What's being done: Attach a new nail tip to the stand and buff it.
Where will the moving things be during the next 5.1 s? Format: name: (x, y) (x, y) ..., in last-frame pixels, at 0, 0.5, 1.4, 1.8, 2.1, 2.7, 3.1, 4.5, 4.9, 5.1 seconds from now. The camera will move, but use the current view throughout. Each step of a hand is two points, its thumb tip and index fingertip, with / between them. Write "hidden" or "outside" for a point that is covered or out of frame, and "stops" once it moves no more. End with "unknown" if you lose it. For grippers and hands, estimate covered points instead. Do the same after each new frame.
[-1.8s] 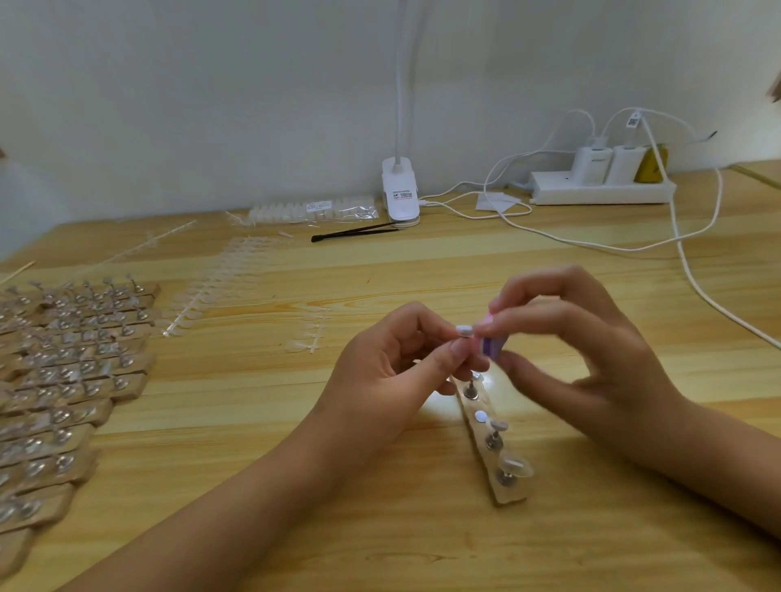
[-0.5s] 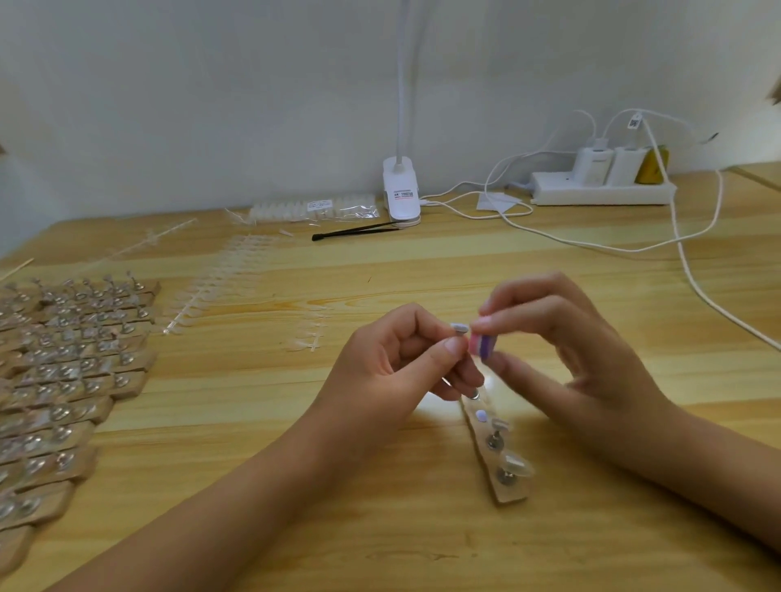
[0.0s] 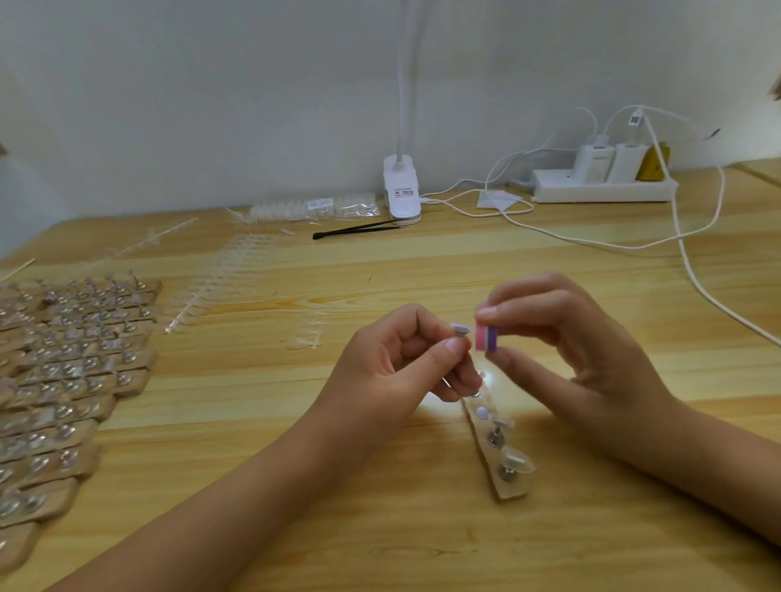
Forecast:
pink and purple nail buffer: (486, 337) (481, 332) (493, 340) (498, 335) (501, 338) (504, 335) (499, 342) (495, 342) (487, 349) (484, 356)
left hand: (457, 342)/(458, 356) (454, 335)/(452, 347) (463, 346)/(463, 353) (466, 347)/(466, 355) (466, 344)/(467, 351) (459, 336)/(465, 336) (469, 344)/(470, 346) (464, 335)/(466, 324) stops
right hand: (495, 343)/(483, 314) (490, 337)/(470, 315) (497, 353)/(498, 326) (498, 353)/(497, 321) (504, 356)/(503, 321) (507, 353)/(509, 315) (504, 353)/(500, 318) (491, 360)/(494, 321) (486, 360)/(489, 335) (487, 361)/(488, 328)

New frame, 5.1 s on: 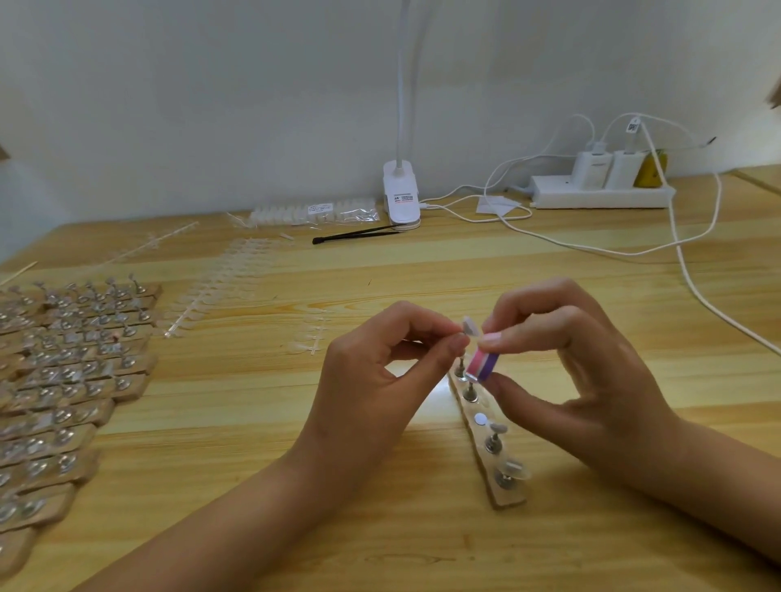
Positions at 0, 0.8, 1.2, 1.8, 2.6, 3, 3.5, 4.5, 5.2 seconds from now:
pink and purple nail buffer: (482, 363) (484, 349) (502, 309) (480, 375) (498, 347) (490, 370) (511, 298) (502, 329) (500, 328)
metal stand with nail tip: (469, 331) (469, 325) (477, 340) (476, 347) (478, 348) (474, 349) (491, 361) (471, 340) (469, 342)
left hand: (463, 342)/(464, 331) (460, 335)/(461, 330) (473, 352)/(471, 349) (473, 361)/(468, 363) (475, 360)/(471, 364) (477, 358)/(473, 363) (480, 367)/(482, 368) (468, 347)/(474, 344) (467, 350)/(471, 351)
right hand: (485, 367)/(485, 334) (486, 358)/(486, 333) (500, 328)/(505, 296) (485, 376)/(483, 351) (495, 362)/(493, 330) (493, 370)/(491, 341) (513, 316)/(512, 282) (510, 341)/(502, 299) (508, 338)/(498, 300)

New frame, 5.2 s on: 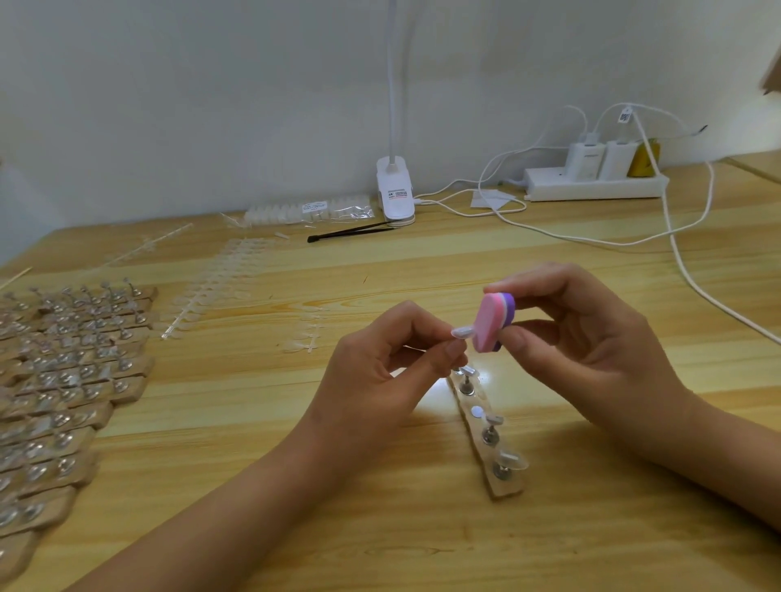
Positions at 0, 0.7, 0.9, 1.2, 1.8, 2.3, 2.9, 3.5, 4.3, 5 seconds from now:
pink and purple nail buffer: (493, 321) (483, 332) (485, 334) (483, 335) (495, 325) (516, 258) (482, 329) (483, 323) (485, 328) (491, 325)
left hand: (461, 344)/(464, 344) (464, 347)/(464, 347) (466, 347)/(459, 352) (464, 349)/(457, 353) (470, 343)/(475, 339) (462, 341)/(467, 337) (463, 348)/(457, 347) (462, 349)/(456, 348) (460, 351)/(450, 352) (470, 355)/(457, 359)
right hand: (501, 330)/(491, 294) (500, 340)/(482, 302) (489, 346)/(478, 306) (495, 342)/(475, 306) (514, 316)/(476, 279) (527, 266)/(513, 236) (484, 353)/(483, 310) (487, 359)/(494, 315) stops

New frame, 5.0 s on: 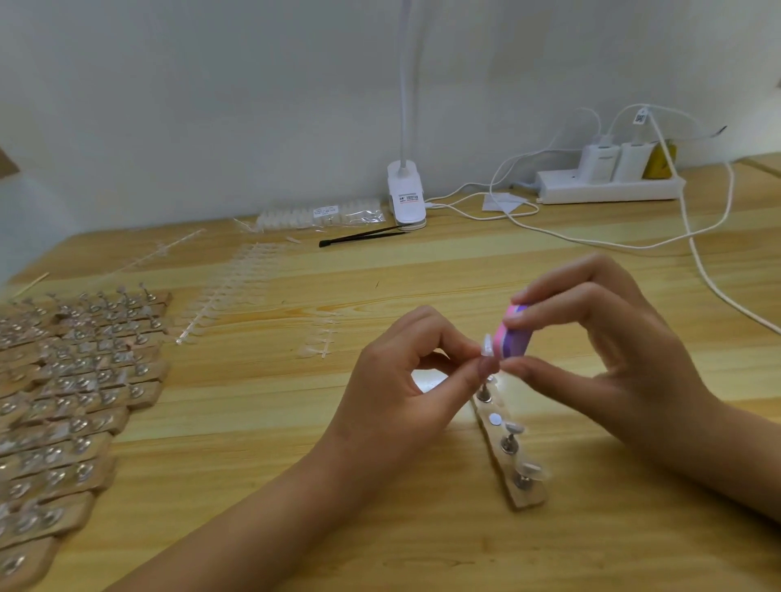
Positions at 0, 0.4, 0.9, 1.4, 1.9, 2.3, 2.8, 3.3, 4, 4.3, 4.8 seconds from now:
pink and purple nail buffer: (512, 332) (508, 360) (512, 354) (512, 352) (522, 315) (523, 336) (518, 331) (514, 344) (530, 315) (542, 283) (537, 287)
metal stand with nail tip: (487, 349) (486, 348) (486, 347) (483, 349) (487, 351) (485, 356) (493, 361) (492, 362) (501, 408) (503, 403) (479, 363)
metal stand with nail tip: (510, 438) (510, 438) (510, 438) (510, 438) (510, 438) (510, 438) (510, 438) (510, 438) (510, 438) (519, 427) (497, 379)
wooden nail stand holder strip: (503, 437) (503, 437) (503, 437) (503, 437) (503, 437) (503, 437) (503, 437) (503, 437) (503, 437) (503, 437) (488, 388)
left hand: (489, 362)/(475, 366) (488, 362)/(478, 365) (487, 364)/(476, 367) (488, 362)/(471, 367) (484, 357)/(482, 353) (477, 363)/(479, 358) (486, 364)/(480, 365) (486, 364)/(477, 368) (504, 407)/(499, 404) (503, 425)/(513, 411) (510, 394)/(496, 382)
right hand: (505, 366)/(509, 324) (499, 376)/(498, 335) (496, 377)/(498, 339) (497, 366)/(494, 330) (533, 316)/(517, 298) (543, 313)/(512, 316) (523, 318)/(506, 319) (512, 327)/(500, 333) (535, 288)/(516, 299) (558, 266)/(517, 267) (553, 263)/(509, 268)

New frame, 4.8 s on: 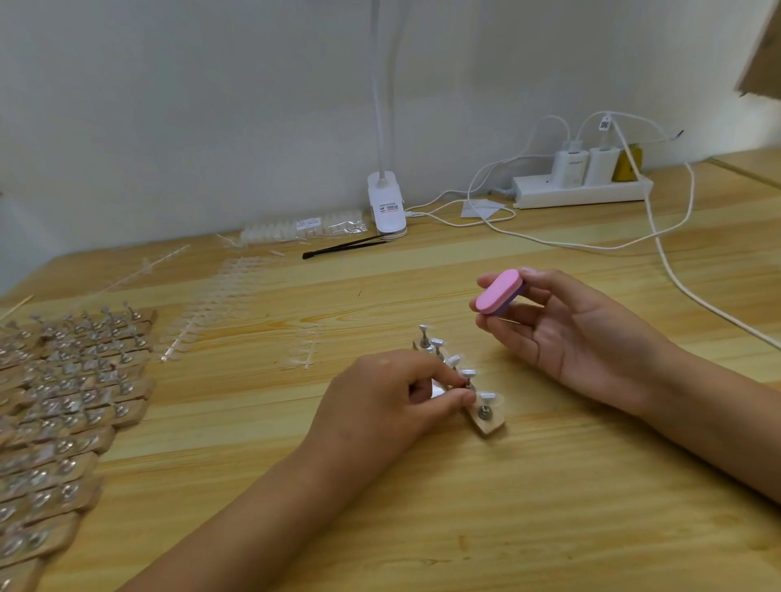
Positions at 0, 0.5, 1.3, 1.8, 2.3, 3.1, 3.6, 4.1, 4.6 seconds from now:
pink and purple nail buffer: (500, 292) (501, 293) (470, 337) (469, 333) (469, 339) (502, 341) stops
metal stand with nail tip: (469, 381) (460, 379) (450, 345) (448, 345) (448, 346) (450, 343) (461, 358) (460, 356) (454, 354)
left hand: (481, 395)/(470, 383) (456, 376)/(449, 378) (451, 358)/(449, 360) (447, 354)/(453, 354) (450, 356)/(447, 363) (449, 355)/(448, 355) (461, 371)/(458, 370) (458, 366)/(455, 366) (454, 360)/(455, 357)
right hand: (518, 268)/(477, 274) (520, 268)/(475, 274) (470, 366)/(474, 328) (471, 362)/(475, 318) (472, 361)/(475, 321) (472, 342)/(463, 311) (465, 362)/(458, 342) (468, 360)/(459, 343) (465, 362)/(451, 346)

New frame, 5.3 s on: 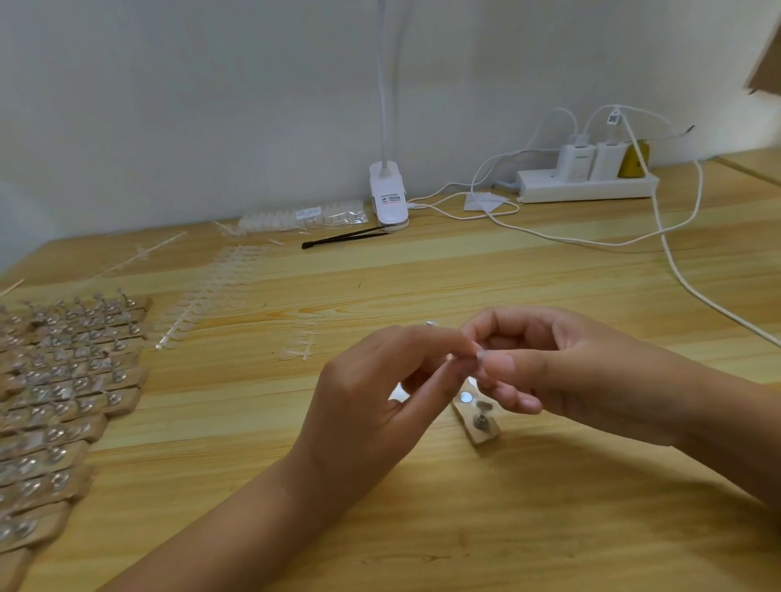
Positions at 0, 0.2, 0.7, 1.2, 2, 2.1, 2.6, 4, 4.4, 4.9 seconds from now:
metal stand with nail tip: (480, 358) (479, 358) (479, 359) (478, 359) (462, 341) (461, 349) (469, 344) (473, 346) (464, 339) (454, 330)
left hand: (462, 353)/(472, 343) (466, 362)/(472, 346) (458, 355)/(473, 328) (468, 358)/(473, 344) (454, 351)/(454, 341) (455, 355)/(458, 343) (457, 357)/(461, 347) (462, 346)/(468, 334) (465, 355)/(473, 344) (452, 335)/(458, 329)
right hand: (483, 373)/(455, 362) (487, 367)/(463, 378) (465, 370)/(466, 363) (465, 342)/(453, 367) (475, 351)/(457, 340) (478, 357)/(465, 351) (479, 350)/(475, 329) (482, 350)/(452, 355) (473, 352)/(446, 386) (523, 283)/(467, 325)

